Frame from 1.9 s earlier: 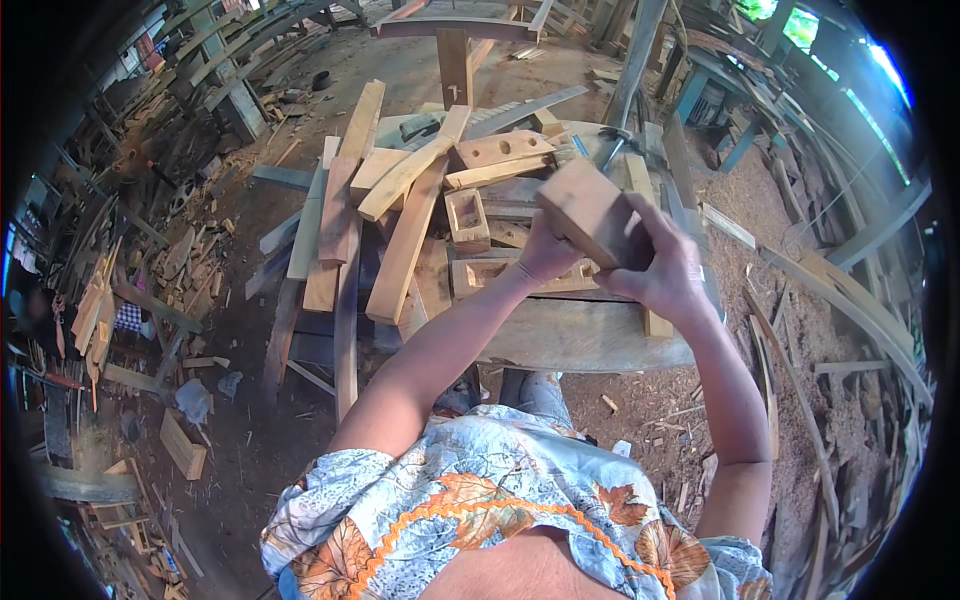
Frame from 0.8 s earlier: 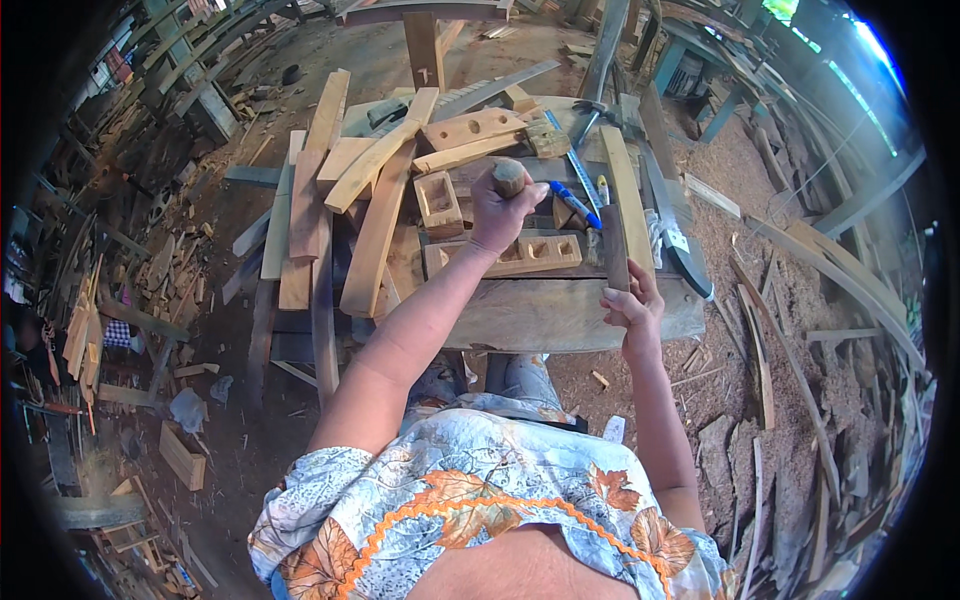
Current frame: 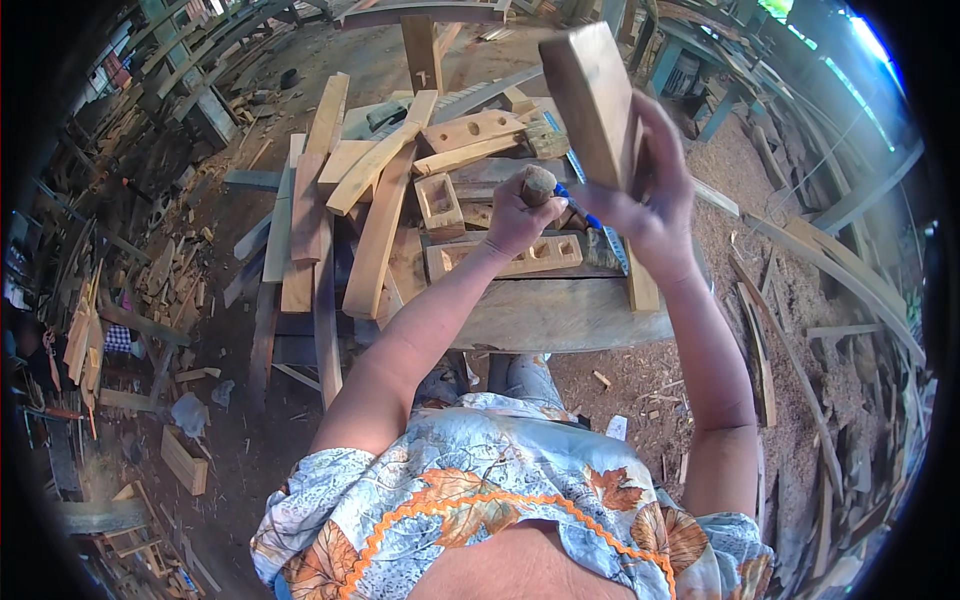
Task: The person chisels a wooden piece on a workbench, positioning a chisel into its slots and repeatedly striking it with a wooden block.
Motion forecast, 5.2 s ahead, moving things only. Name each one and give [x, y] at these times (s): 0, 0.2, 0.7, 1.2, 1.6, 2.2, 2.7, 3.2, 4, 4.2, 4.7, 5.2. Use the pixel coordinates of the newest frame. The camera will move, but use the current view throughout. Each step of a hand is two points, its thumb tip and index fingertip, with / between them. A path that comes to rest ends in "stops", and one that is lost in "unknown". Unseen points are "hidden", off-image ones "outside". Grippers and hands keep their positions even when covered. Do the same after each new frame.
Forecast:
wooden-handled chisel: [537, 192] [536, 197] [546, 190] [496, 186] [553, 196] [540, 206] [428, 238] [458, 244] [483, 254] [478, 244] [472, 207] [488, 207]
solid rectangular wooden block: [593, 108] [563, 160] [593, 111] [621, 192] [607, 144] [606, 194] [589, 265] [585, 269] [566, 272] [557, 280] [559, 278] [599, 244]
left hand: [560, 201]/[554, 191] [563, 205]/[556, 192] [564, 206]/[561, 190] [531, 183]/[520, 183] [574, 211]/[569, 192] [558, 214]/[551, 199] [438, 214]/[428, 216] [489, 233]/[476, 228] [516, 244]/[504, 241] [513, 239]/[502, 235] [505, 206]/[494, 205] [524, 210]/[510, 206]
right hand: [576, 198]/[613, 110] [578, 215]/[601, 137] [596, 199]/[617, 121] [625, 239]/[633, 199] [609, 228]/[639, 141] [613, 250]/[624, 202] [589, 299]/[600, 271] [574, 308]/[603, 267] [559, 316]/[597, 267] [556, 324]/[591, 272] [548, 323]/[592, 270] [587, 288]/[613, 235]

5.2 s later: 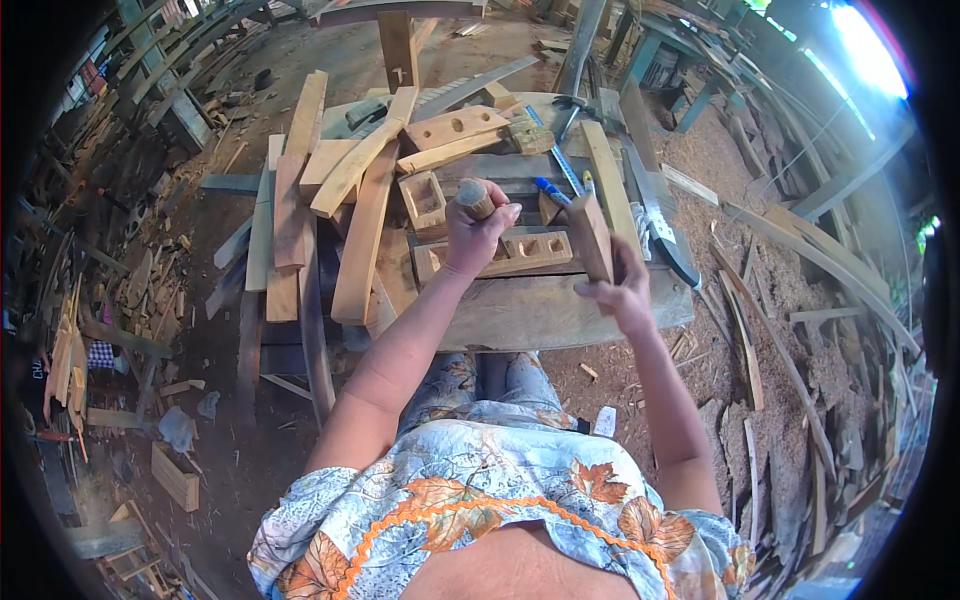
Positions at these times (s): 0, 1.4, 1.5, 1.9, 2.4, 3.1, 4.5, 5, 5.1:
wooden-handled chisel: [478, 206] [534, 212] [535, 222] [465, 192] [508, 195] [519, 200] [524, 203] [531, 226] [536, 220]
solid rectangular wooden block: [591, 240] [572, 149] [557, 184] [625, 196] [618, 102] [544, 101] [616, 119] [561, 192] [573, 177]
left hand: [515, 207]/[501, 204] [558, 224]/[556, 213] [556, 226]/[551, 217] [497, 182]/[485, 189] [539, 202]/[526, 209] [547, 211]/[545, 202] [554, 219]/[544, 209] [561, 230]/[559, 202] [563, 234]/[563, 207]
right hand: [581, 285]/[604, 231] [570, 233]/[609, 125] [567, 255]/[593, 160] [621, 266]/[641, 182] [586, 214]/[634, 97] [547, 211]/[574, 101] [586, 229]/[641, 103] [570, 258]/[598, 152] [577, 253]/[613, 144]

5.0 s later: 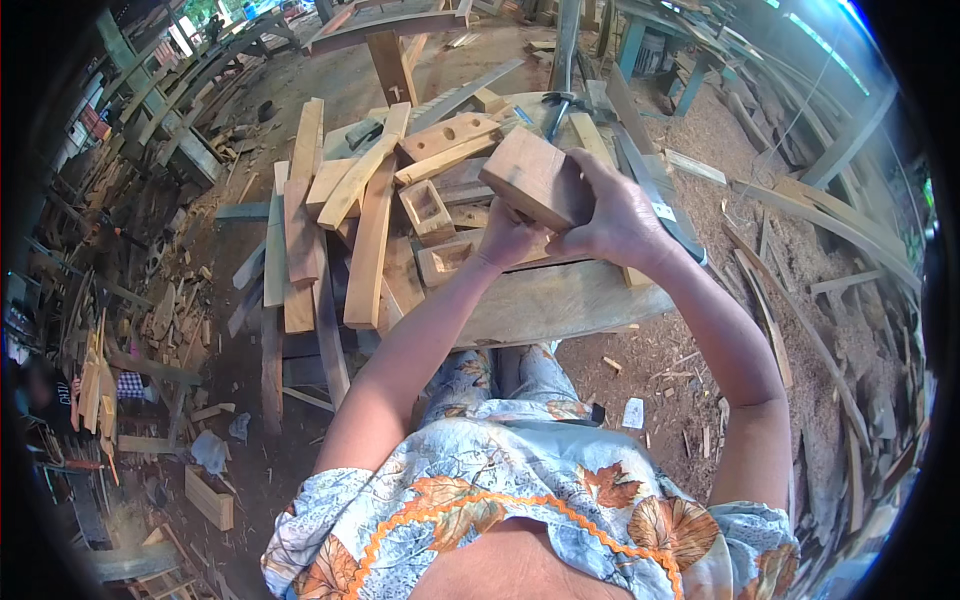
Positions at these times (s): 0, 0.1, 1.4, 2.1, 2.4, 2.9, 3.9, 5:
wooden-handled chisel: [523, 219] [528, 213] [509, 197] [542, 207] [530, 219] [554, 216] [491, 195] [543, 216]
solid rectangular wooden block: [537, 180] [544, 163] [583, 195] [666, 135] [561, 191] [649, 158] [609, 256] [578, 201]
left hand: [553, 219]/[547, 192] [555, 223]/[552, 197] [541, 207]/[527, 208] [559, 223]/[557, 206] [562, 221]/[560, 205] [569, 232]/[565, 220] [528, 201]/[515, 201] [564, 227]/[559, 210]
right hand: [554, 241]/[569, 137] [558, 234]/[580, 127] [582, 256]/[602, 207] [622, 219]/[676, 119] [587, 264]/[601, 159] [612, 241]/[652, 144] [597, 296]/[613, 259] [580, 267]/[607, 181]

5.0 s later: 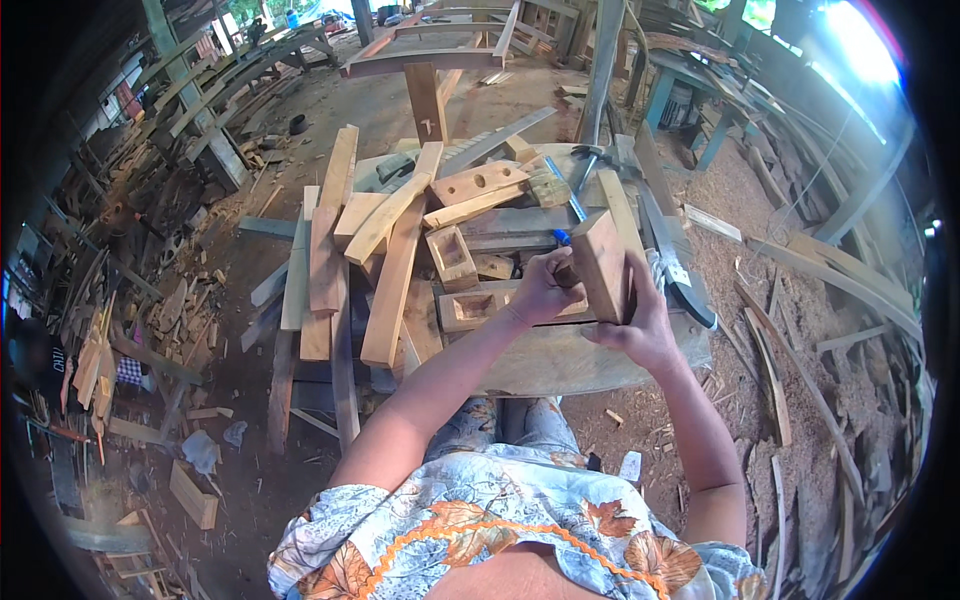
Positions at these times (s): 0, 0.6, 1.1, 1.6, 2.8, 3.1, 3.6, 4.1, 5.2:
wooden-handled chisel: [566, 276] [496, 260] [544, 259] [556, 265] [499, 261] [534, 261] [554, 267] [454, 252] [544, 272]
solid rectangular wooden block: [602, 267] [592, 318] [601, 304] [622, 220] [601, 326] [636, 247] [608, 225] [616, 313] [571, 247]
left hand: [585, 289]/[581, 272] [529, 259]/[517, 263] [563, 270]/[554, 260] [567, 278]/[569, 266] [536, 263]/[524, 258] [563, 271]/[550, 267] [569, 278]/[564, 265] [483, 236]/[472, 239] [575, 276]/[573, 257]
right hand: [596, 332]/[630, 249] [579, 356]/[601, 316] [590, 349]/[614, 298] [603, 300]/[640, 204] [589, 366]/[606, 322] [609, 315]/[638, 249] [587, 310]/[624, 214] [602, 349]/[625, 310] [587, 298]/[626, 212]

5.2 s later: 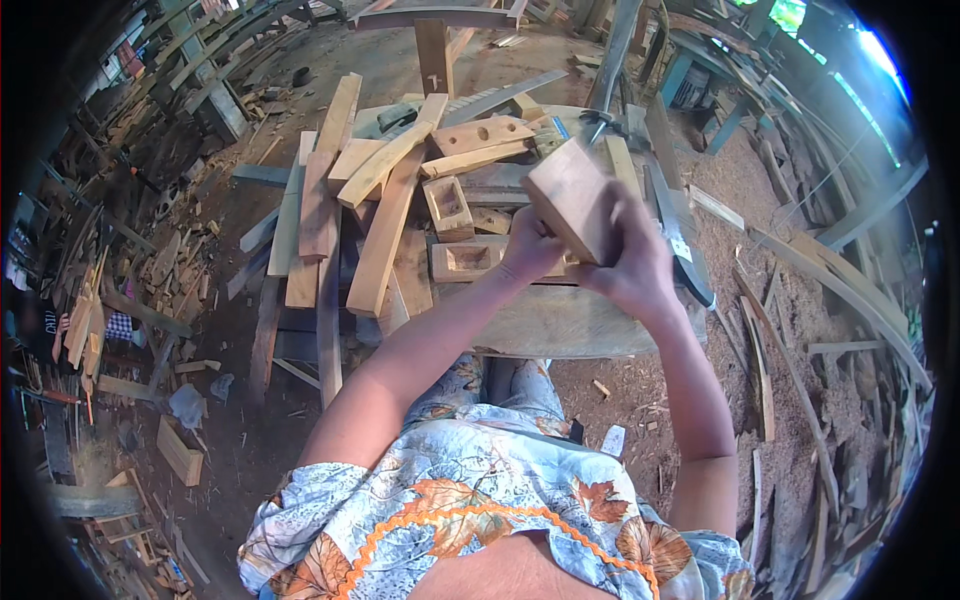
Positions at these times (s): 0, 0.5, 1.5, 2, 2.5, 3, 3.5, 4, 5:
wooden-handled chisel: [543, 228] [554, 227] [517, 196] [544, 203] [554, 207] [481, 196] [518, 200] [550, 224] [483, 196]
solid rectangular wooden block: [574, 201] [611, 211] [589, 275] [565, 166] [622, 179] [593, 286] [585, 287] [577, 197] [609, 295]
left hand: [575, 235]/[574, 215] [570, 240]/[565, 226] [548, 200]/[535, 203] [570, 203]/[560, 195] [577, 216]/[565, 207] [514, 184]/[501, 191] [552, 210]/[538, 213] [576, 233]/[571, 217] [520, 190]/[506, 196]
right hand: [588, 255]/[634, 172] [602, 277]/[637, 202] [586, 315]/[610, 269] [578, 228]/[604, 144] [619, 247]/[641, 175] [581, 327]/[603, 282] [578, 323]/[600, 279] [582, 265]/[611, 180] [598, 333]/[615, 293]

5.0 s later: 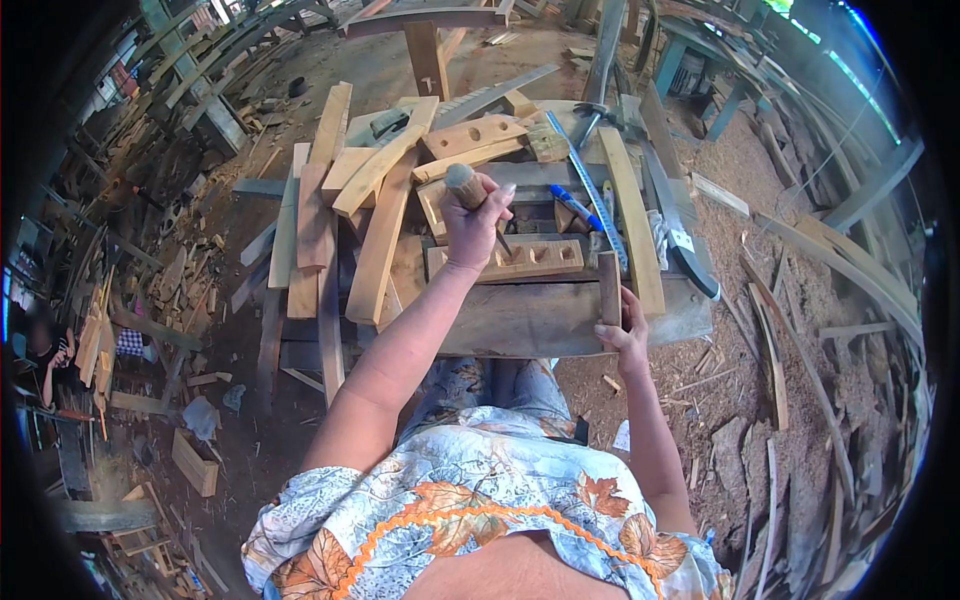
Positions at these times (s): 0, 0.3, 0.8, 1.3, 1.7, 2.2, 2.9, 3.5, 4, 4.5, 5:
wooden-handled chisel: [473, 198] [495, 200] [548, 212] [550, 223] [558, 225] [551, 230] [495, 206] [546, 221] [552, 233] [462, 198] [534, 206]
solid rectangular wooden block: [609, 291] [611, 291] [660, 164] [568, 185] [580, 202] [602, 218] [580, 295] [656, 198] [589, 210] [622, 282] [655, 220]
left hand: [510, 190]/[497, 197] [533, 200]/[522, 206] [570, 223]/[559, 217] [576, 232]/[568, 220] [579, 231]/[574, 215] [573, 240]/[564, 231] [532, 205]/[522, 207] [567, 235]/[558, 222] [574, 246]/[567, 233] [496, 183]/[486, 192] [565, 213]/[549, 215]
right hand: [599, 331]/[616, 288] [599, 334]/[617, 290] [615, 254]/[657, 165] [583, 254]/[617, 157] [594, 258]/[626, 168] [598, 286]/[635, 211] [572, 337]/[600, 288] [615, 275]/[656, 200] [591, 286]/[640, 194] [611, 322]/[632, 287] [627, 288]/[664, 217]

